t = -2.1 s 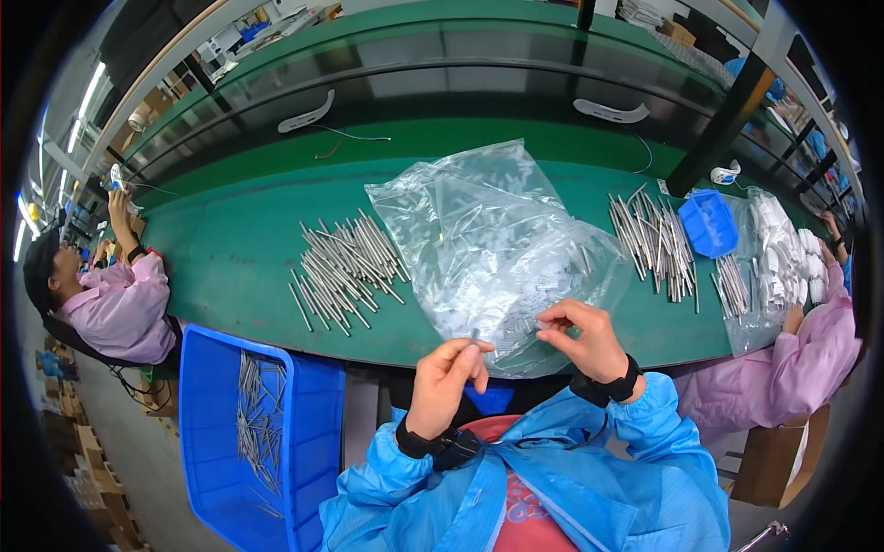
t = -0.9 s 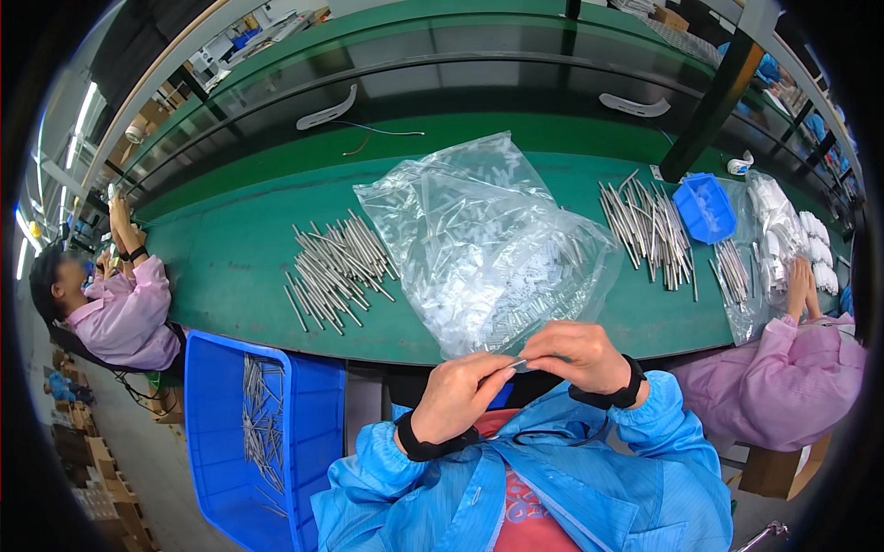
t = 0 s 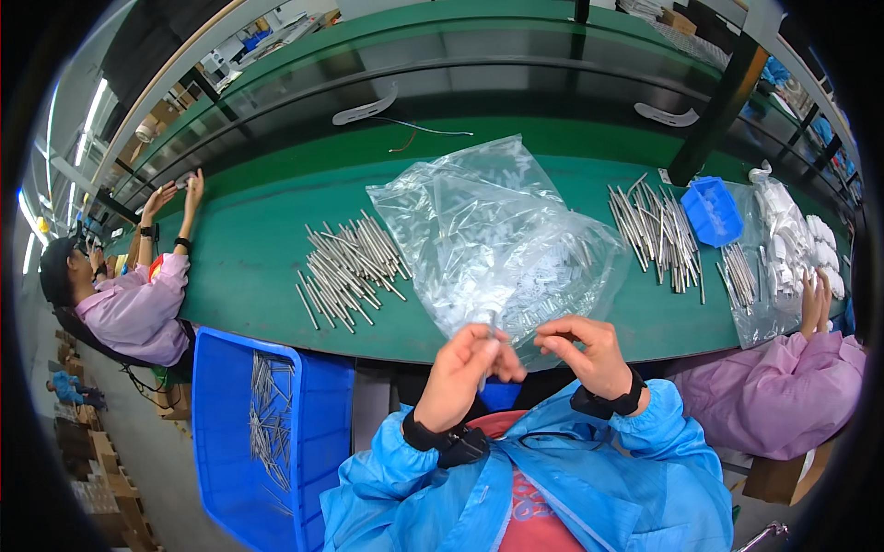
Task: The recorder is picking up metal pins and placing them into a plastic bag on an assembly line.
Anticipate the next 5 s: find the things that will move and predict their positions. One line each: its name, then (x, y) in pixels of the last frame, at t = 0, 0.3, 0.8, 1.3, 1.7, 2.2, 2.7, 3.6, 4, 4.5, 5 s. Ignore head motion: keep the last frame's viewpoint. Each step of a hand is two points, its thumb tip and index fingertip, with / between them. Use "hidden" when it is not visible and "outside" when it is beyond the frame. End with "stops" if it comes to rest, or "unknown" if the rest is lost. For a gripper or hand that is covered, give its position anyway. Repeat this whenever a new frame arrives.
metal pin: (486, 359) (486, 334) (490, 332) (497, 337) (493, 332) (498, 332) (497, 332) (524, 352) (718, 280) hidden hidden
left hand: (493, 343)/(505, 336) (484, 319)/(491, 321) (494, 324)/(497, 324) (491, 321)/(497, 319) (494, 321)/(495, 320) (500, 324)/(504, 320) (495, 320)/(498, 318) (509, 335)/(521, 331) (473, 338)/(481, 330) (408, 332)/(415, 324) (317, 312)/(304, 314)
right hand: (547, 341)/(541, 330) (526, 358)/(512, 352) (513, 362)/(504, 363) (527, 348)/(509, 361) (522, 359)/(518, 353) (527, 358)/(507, 374) (520, 374)/(515, 351) (548, 374)/(535, 375) (724, 301)/(724, 302) (710, 293)/(708, 283) (617, 282)/(616, 277)

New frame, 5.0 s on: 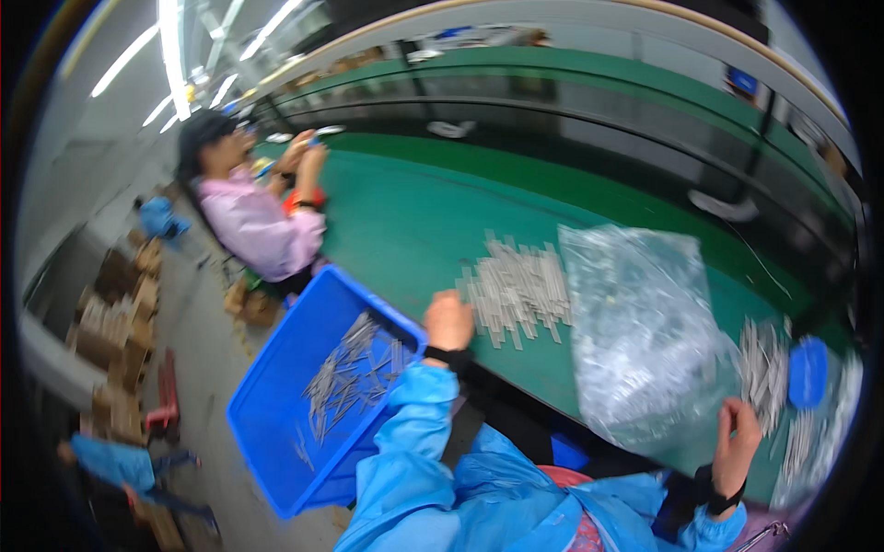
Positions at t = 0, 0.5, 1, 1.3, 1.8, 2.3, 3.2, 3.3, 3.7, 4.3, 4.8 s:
metal pin: hidden hidden (508, 354) (574, 405) (597, 413) (590, 430) (635, 448) (632, 451) (615, 444) (625, 443) (627, 448)
left hand: (470, 307)/(457, 302) (472, 299)/(471, 294) (531, 356)/(531, 336) (586, 403)/(589, 388) (602, 409)/(606, 397) (601, 425)/(606, 417) (626, 445)/(629, 442) (625, 447)/(630, 443) (600, 452)/(608, 459) (600, 452)/(610, 443) (599, 456)/(608, 450)
right hand: (728, 411)/(729, 406) (655, 407)/(655, 393) (664, 405)/(667, 397) (666, 409)/(671, 398) (674, 408)/(672, 399) (675, 397)/(674, 387) (667, 439)/(671, 433) (665, 442)/(668, 436) (637, 450)/(639, 441) (639, 455)/(641, 443) (635, 457)/(635, 446)

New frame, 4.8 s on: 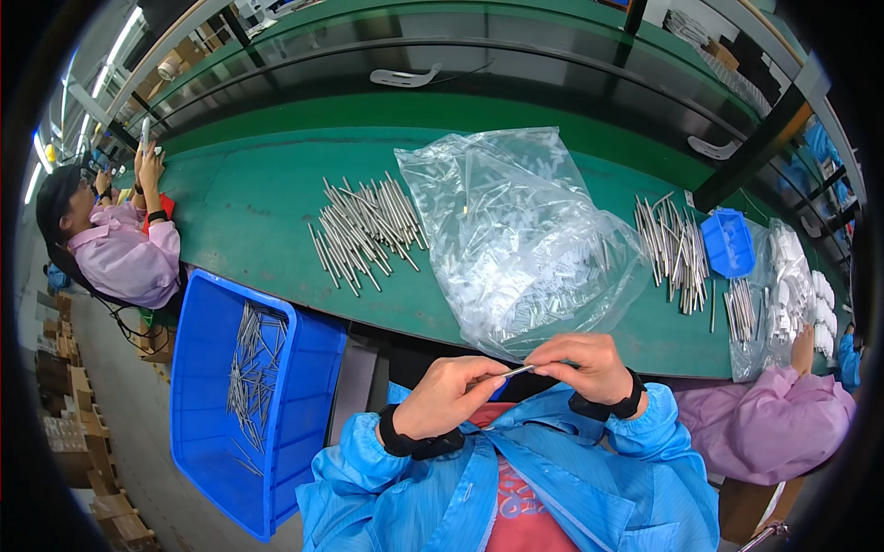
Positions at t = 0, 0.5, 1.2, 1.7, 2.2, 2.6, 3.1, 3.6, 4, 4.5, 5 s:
metal pin: (511, 373) (511, 376) (469, 378) (453, 347) (515, 310) (551, 285) (548, 318) (535, 352) (530, 359) (540, 362) (540, 374)
left hand: (499, 381)/(508, 370) (499, 382)/(509, 369) (471, 381)/(483, 368) (450, 332)/(466, 338) (522, 323)/(520, 312) (557, 299)/(551, 292) (541, 329)/(546, 321) (521, 362)/(532, 351) (518, 369)/(527, 357) (526, 371)/(532, 359) (527, 382)/(534, 379)
right hand: (540, 370)/(534, 360) (534, 378)/(530, 362) (517, 373)/(516, 366) (557, 308)/(555, 302) (574, 294)/(574, 291) (568, 308)/(568, 301) (585, 316)/(589, 309) (560, 350)/(557, 338) (553, 363)/(549, 348) (554, 366)/(558, 356) (549, 378)/(553, 368)

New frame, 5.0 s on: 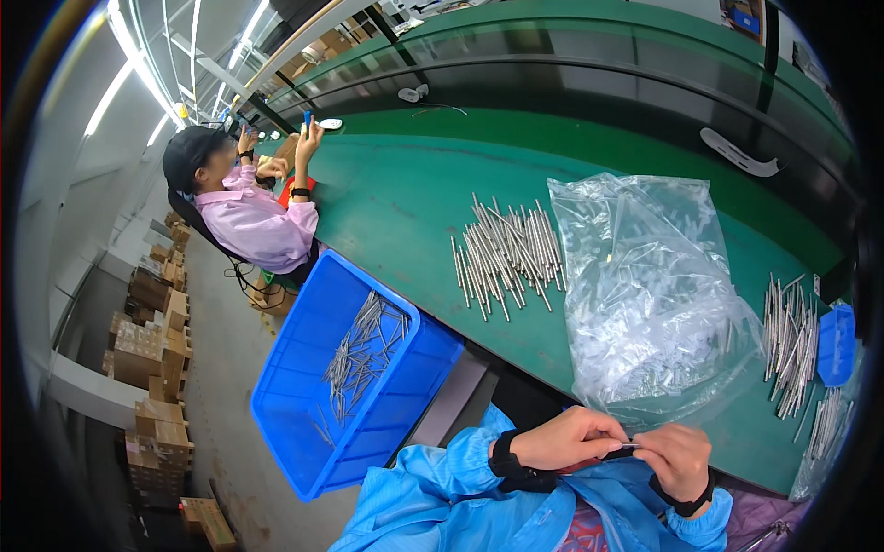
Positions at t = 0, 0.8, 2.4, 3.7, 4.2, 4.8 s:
metal pin: (456, 261) (456, 261) (456, 261) (461, 278) (550, 365) (652, 376)
left hand: (614, 449)/(622, 447) (600, 439)/(613, 431) (473, 285)/(462, 280) (474, 284)/(472, 275) (564, 376)/(577, 363) (656, 395)/(654, 393)
right hand: (635, 451)/(642, 444) (645, 437)/(652, 416) (745, 408)/(751, 395) (657, 380)/(658, 373) (664, 374)/(664, 369) (662, 409)/(663, 406)

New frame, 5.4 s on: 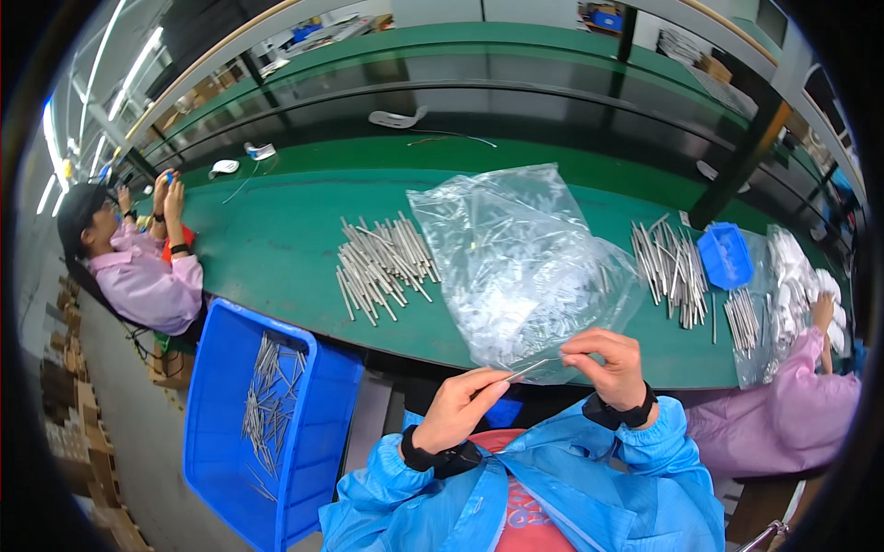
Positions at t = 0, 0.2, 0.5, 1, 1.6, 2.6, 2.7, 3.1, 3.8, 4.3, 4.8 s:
metal pin: (522, 371) (528, 379) (529, 379) (531, 383) (513, 398) (322, 421) (322, 418) (386, 386) (539, 334) (558, 310) hidden
left hand: (505, 387)/(516, 376) (509, 392)/(519, 379) (508, 392)/(518, 376) (509, 394)/(518, 383) (494, 403)/(498, 396) (322, 415)/(329, 407) (323, 413)/(330, 404) (392, 391)/(403, 384) (553, 346)/(547, 336) (565, 321)/(556, 321) (543, 342)/(545, 328)
right hand: (568, 356)/(568, 345) (564, 371)/(561, 360) (562, 373)/(558, 364) (550, 386)/(548, 372) (540, 400)/(539, 390) (555, 339)/(555, 331) (555, 335)/(554, 327) (560, 331)/(559, 326) (562, 349)/(563, 345) (578, 322)/(576, 312) (586, 331)/(587, 325)

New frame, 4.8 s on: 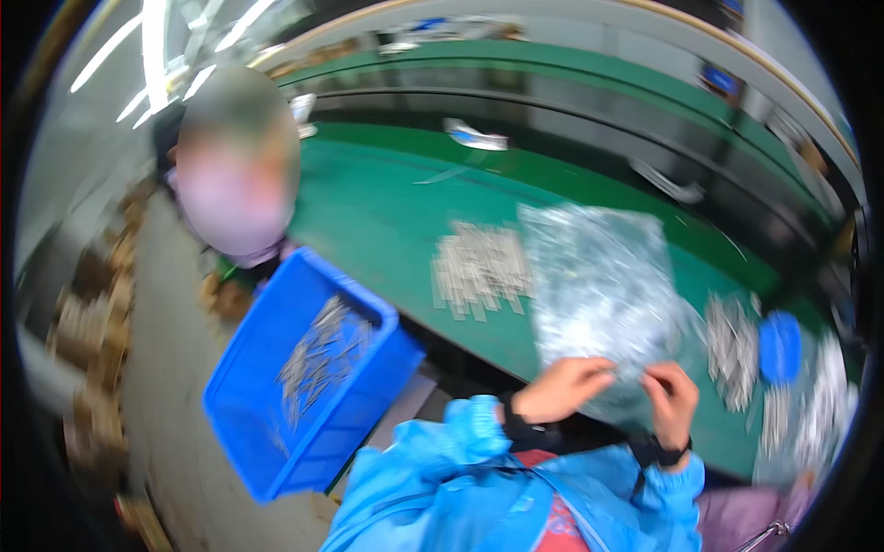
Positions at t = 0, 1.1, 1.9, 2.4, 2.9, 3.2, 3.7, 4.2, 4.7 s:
metal pin: hidden (594, 413) (590, 410) (588, 412) (593, 424) (712, 399) hidden hidden hidden
left hand: (608, 379)/(612, 367) (576, 415)/(582, 415) (577, 415)/(583, 407) (574, 415)/(583, 406) (578, 424)/(578, 429) (550, 376)/(562, 358) (454, 293)/(446, 290) (446, 276)/(442, 273) (435, 283)/(434, 279)
right hand: (647, 381)/(649, 376) (612, 419)/(614, 406) (601, 418)/(604, 406) (598, 420)/(601, 408) (608, 436)/(607, 427) (723, 430)/(724, 428) (769, 430)/(778, 421) (641, 390)/(643, 374) (631, 385)/(632, 380)

